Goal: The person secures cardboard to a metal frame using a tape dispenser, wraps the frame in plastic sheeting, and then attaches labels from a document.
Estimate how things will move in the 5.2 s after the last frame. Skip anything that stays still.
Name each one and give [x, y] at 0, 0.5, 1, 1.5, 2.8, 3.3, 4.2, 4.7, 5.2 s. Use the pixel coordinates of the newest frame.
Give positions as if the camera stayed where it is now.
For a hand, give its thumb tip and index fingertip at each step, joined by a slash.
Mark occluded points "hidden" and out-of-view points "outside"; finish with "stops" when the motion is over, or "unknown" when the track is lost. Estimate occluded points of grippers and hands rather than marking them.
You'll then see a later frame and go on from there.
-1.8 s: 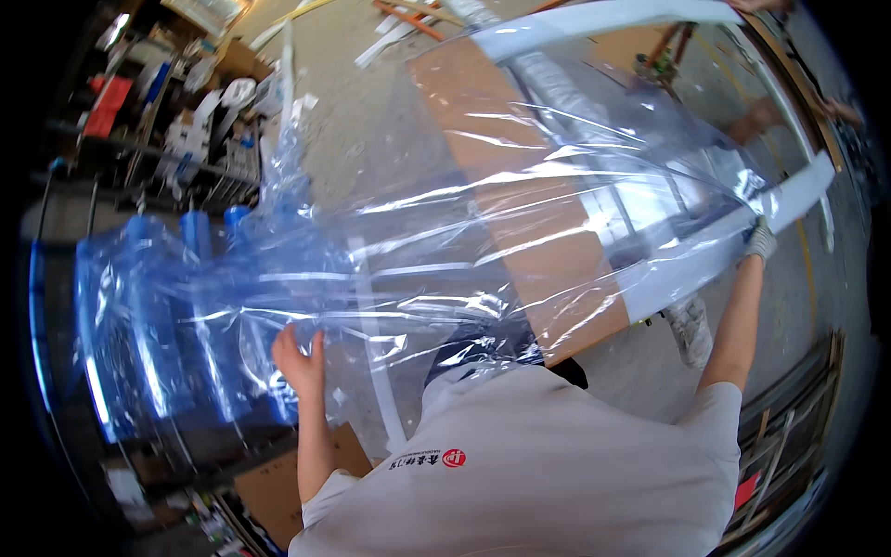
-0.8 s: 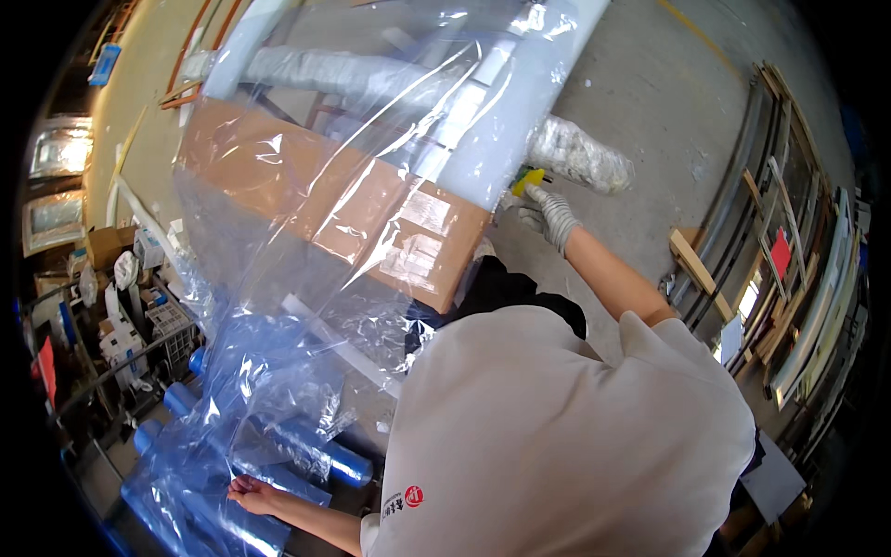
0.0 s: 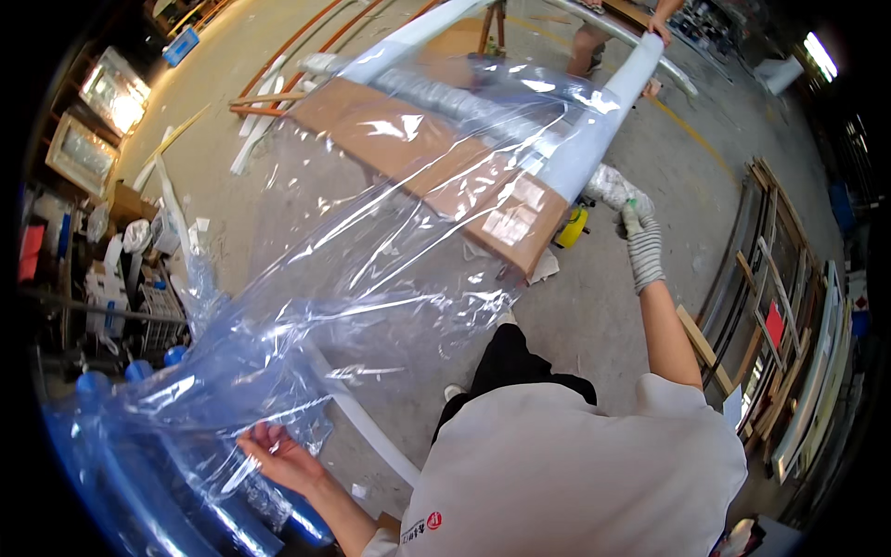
clear bluish plastic sheet: [348, 265] [314, 360] [292, 370] [347, 299] [220, 400] [271, 331] [201, 484] [187, 515] [180, 509]
knife blade with green strap: [629, 209] [546, 151] [493, 178] [481, 158] [315, 438] [308, 428] [165, 523] outside [185, 553]
left hand: [241, 438]/[246, 425] [291, 456]/[304, 448] [294, 449]/[307, 441] [299, 449]/[307, 441] [211, 542]/[212, 526] [210, 556]/[210, 551] [220, 537]/[216, 533] [207, 553]/[208, 542] outside/[215, 551]
right hand: [628, 206]/[621, 221] [555, 172]/[554, 169] [505, 185]/[510, 171] [482, 180]/[483, 170] [312, 444]/[312, 433] [317, 438]/[316, 429] [160, 520]/[158, 513] [190, 556]/outside [180, 546]/[179, 546]

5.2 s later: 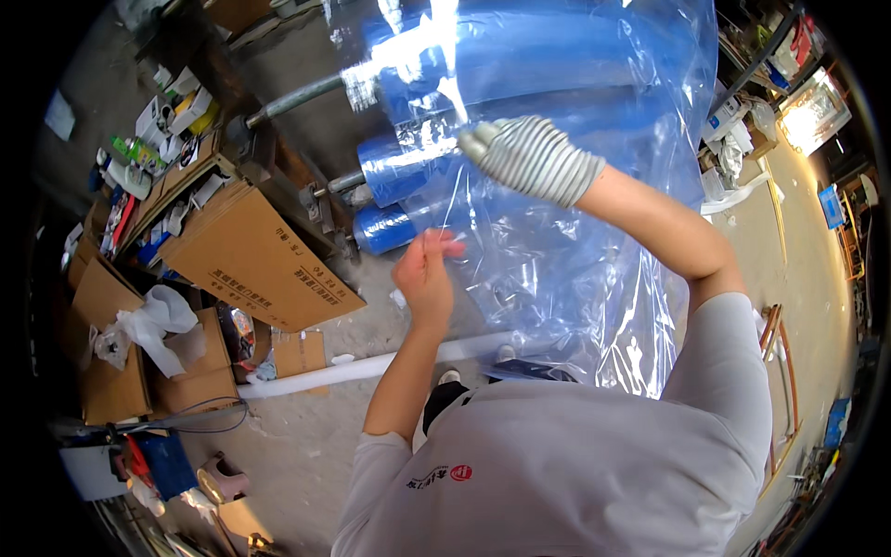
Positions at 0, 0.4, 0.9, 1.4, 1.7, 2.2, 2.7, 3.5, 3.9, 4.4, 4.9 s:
clear bluish plastic sheet: [571, 265] [574, 248] [544, 239] [481, 260] [482, 251] [548, 357] [600, 503] [618, 514] [608, 548] [612, 537] [578, 506]
knife blade with green strap: [459, 142] [603, 87] [656, 84] [631, 100] [602, 283] [569, 529] outside outside outside hidden hidden
left hand: [434, 232]/[448, 236] [427, 285]/[442, 285] [335, 386]/[351, 388] [302, 443]/[313, 439] [290, 315]/[302, 314] [414, 117]/[435, 103] [725, 499]/[727, 491] [713, 514]/[710, 506] [701, 550]/[703, 538] outside outside
right hand: [485, 152]/[480, 137] [627, 101]/[609, 86] [673, 97]/[662, 83] [638, 118]/[628, 106] [609, 300]/[606, 301] [556, 536]/[553, 533] outside outside outside outside outside

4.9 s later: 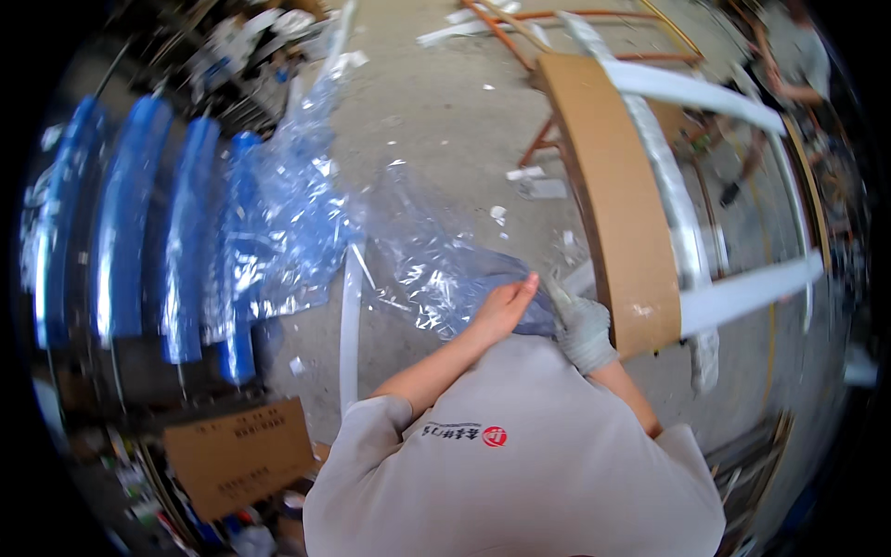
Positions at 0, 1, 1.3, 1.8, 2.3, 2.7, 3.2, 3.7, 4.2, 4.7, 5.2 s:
clear bluish plastic sheet: [445, 278] [391, 301] [394, 296] [413, 257] [433, 262] [450, 303] [456, 275] [469, 237] stops
left hand: [534, 279]/[535, 293] [439, 364]/[452, 368] [455, 348]/[460, 360] [421, 327]/[426, 333] [484, 334]/[481, 338] [485, 254]/[474, 275] [525, 155]/[515, 169] [625, 194]/[621, 198] [763, 296]/[759, 294] [799, 368]/[799, 361] [696, 521]/[703, 513]
right hand: [560, 313]/[553, 284] [459, 382]/[452, 363] [461, 383]/[475, 357] [435, 367]/[435, 356] [493, 362]/[496, 361] [549, 426]/[551, 424] [581, 491]/[582, 488] [626, 484]/[624, 483] [579, 509]/[571, 509] [597, 550]/[593, 547] [659, 495]/[657, 491]

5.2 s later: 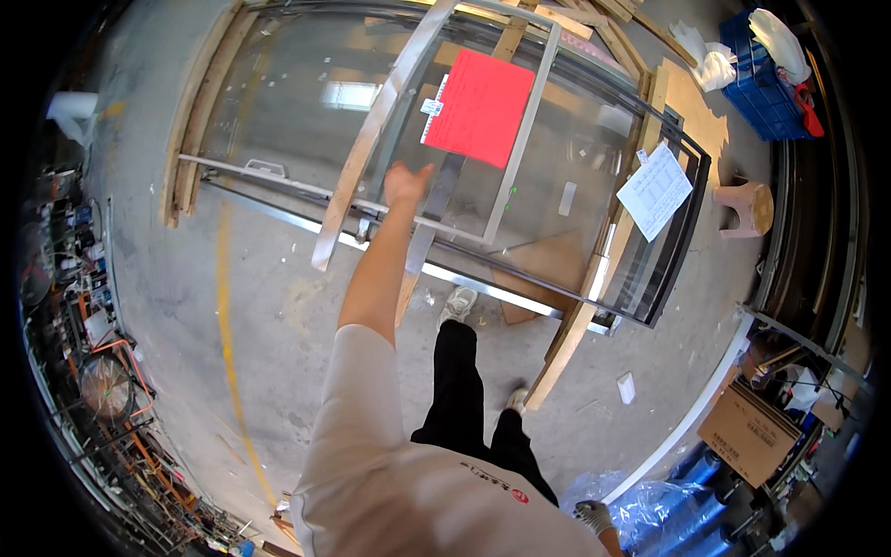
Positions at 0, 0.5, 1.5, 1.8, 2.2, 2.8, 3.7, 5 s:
red paper document: [479, 107] [485, 110] [641, 294] [655, 514] outside outside outside [739, 534]
white label strip: [441, 91] [444, 90] [661, 243] [704, 456] outside outside [692, 522] [747, 518]
left hand: [430, 169]/[403, 170] [446, 123]/[426, 134] [591, 253]/[584, 254] [665, 448]/[657, 445] outside outside [707, 518]/[707, 515] [738, 512]/[734, 509]
right hand: [578, 508]/[576, 507] [553, 503]/[545, 501] [610, 445]/[611, 417] [621, 498]/[602, 458] outside/[618, 540] outside outside [728, 539]/[729, 537]

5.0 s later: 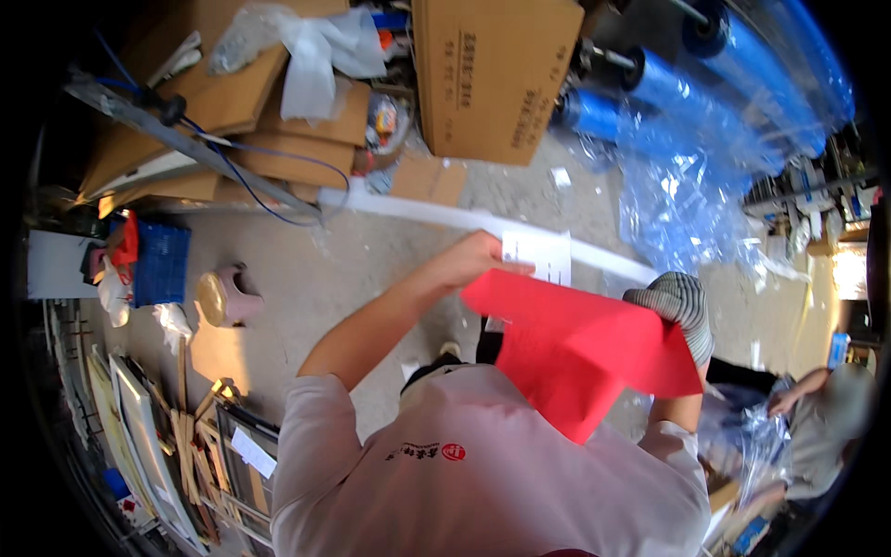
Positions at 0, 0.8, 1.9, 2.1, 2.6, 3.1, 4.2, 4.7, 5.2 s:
red paper document: [578, 348] outside outside outside outside outside hidden hidden hidden
white label strip: [536, 259] [338, 134] [329, 103] [350, 65] [411, 0] [585, 217] outside outside outside
white printed label: hidden hidden hidden hidden outside [660, 256] outside outside outside
left hand: [533, 271]/[532, 271] [325, 136]/[328, 135] [322, 110]/[324, 113] [340, 74]/[340, 79] outside [600, 205]/[616, 213] outside outside outside
right hand: [638, 312]/[637, 295] outside outside outside outside [649, 316]/[676, 303] outside outside outside

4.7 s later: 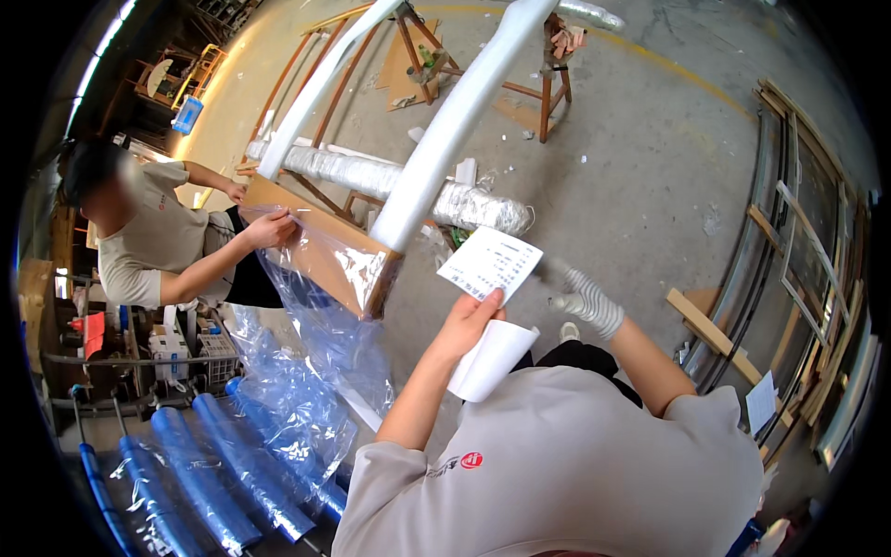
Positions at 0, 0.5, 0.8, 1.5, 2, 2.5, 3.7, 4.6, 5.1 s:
clear bluish plastic sheet: [327, 306] [327, 306] [327, 306] [327, 306] [327, 306] [337, 296] [375, 288] [368, 281] [352, 294]
white label strip: [490, 359] [489, 276] [458, 253] [460, 237] [440, 321] [418, 332] [455, 332] [390, 390] [404, 435]
white printed label: [490, 266] [494, 141] [490, 116] [475, 105] [475, 105] [475, 105] hidden hidden hidden
left hand: [504, 299]/[512, 309] [493, 228]/[501, 250] [460, 220]/[473, 227] [454, 205]/[467, 209] [406, 299]/[420, 301] [397, 315]/[412, 316] [426, 324]/[444, 329] [389, 386]/[393, 368] [388, 425]/[384, 408]
right hand: [549, 297]/[538, 257] [514, 144]/[511, 145] [497, 118]/[498, 118] [491, 136]/[499, 129] [472, 107]/[486, 107] [454, 141]/[468, 128] [405, 273]/[412, 280] [451, 231]/[453, 233] [424, 278]/[430, 278]

